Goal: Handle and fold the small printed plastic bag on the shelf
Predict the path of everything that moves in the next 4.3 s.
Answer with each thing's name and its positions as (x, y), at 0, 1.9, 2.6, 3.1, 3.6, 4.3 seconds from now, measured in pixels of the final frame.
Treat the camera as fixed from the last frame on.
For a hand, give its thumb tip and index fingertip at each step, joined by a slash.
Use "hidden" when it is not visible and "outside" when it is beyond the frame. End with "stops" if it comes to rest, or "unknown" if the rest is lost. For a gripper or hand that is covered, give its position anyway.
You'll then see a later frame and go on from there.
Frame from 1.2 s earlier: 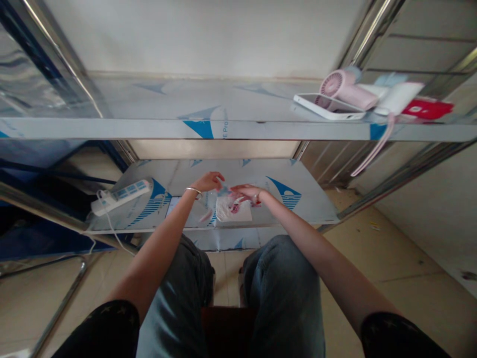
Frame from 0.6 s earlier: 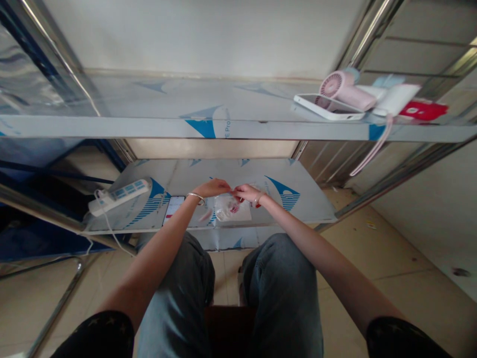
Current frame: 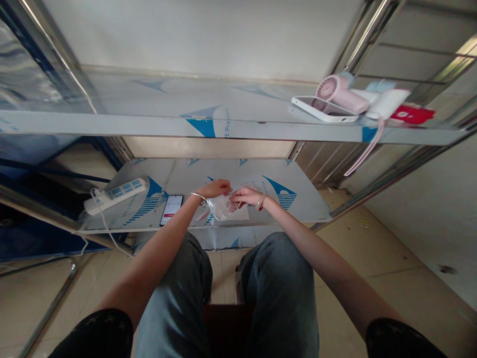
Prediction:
right hand: (228, 200)/(230, 203) (228, 194)/(226, 197) (232, 192)/(227, 197) (232, 194)/(228, 199) (230, 188)/(229, 194) (234, 190)/(232, 193)

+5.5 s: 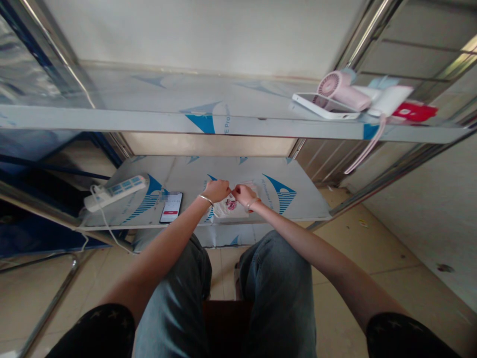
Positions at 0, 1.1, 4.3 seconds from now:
left hand: (229, 189)/(226, 190) (230, 190)/(229, 193) (226, 204)/(224, 196)

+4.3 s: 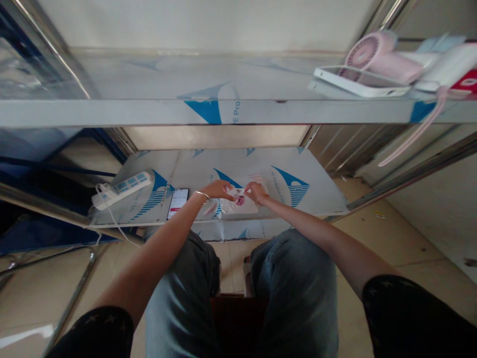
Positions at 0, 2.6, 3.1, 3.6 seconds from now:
left hand: (234, 200)/(232, 192) (221, 191)/(221, 190) (229, 189)/(231, 189) (232, 199)/(234, 185)
right hand: (245, 190)/(245, 191) (233, 185)/(229, 184) (231, 193)/(233, 195) (231, 188)/(233, 191)

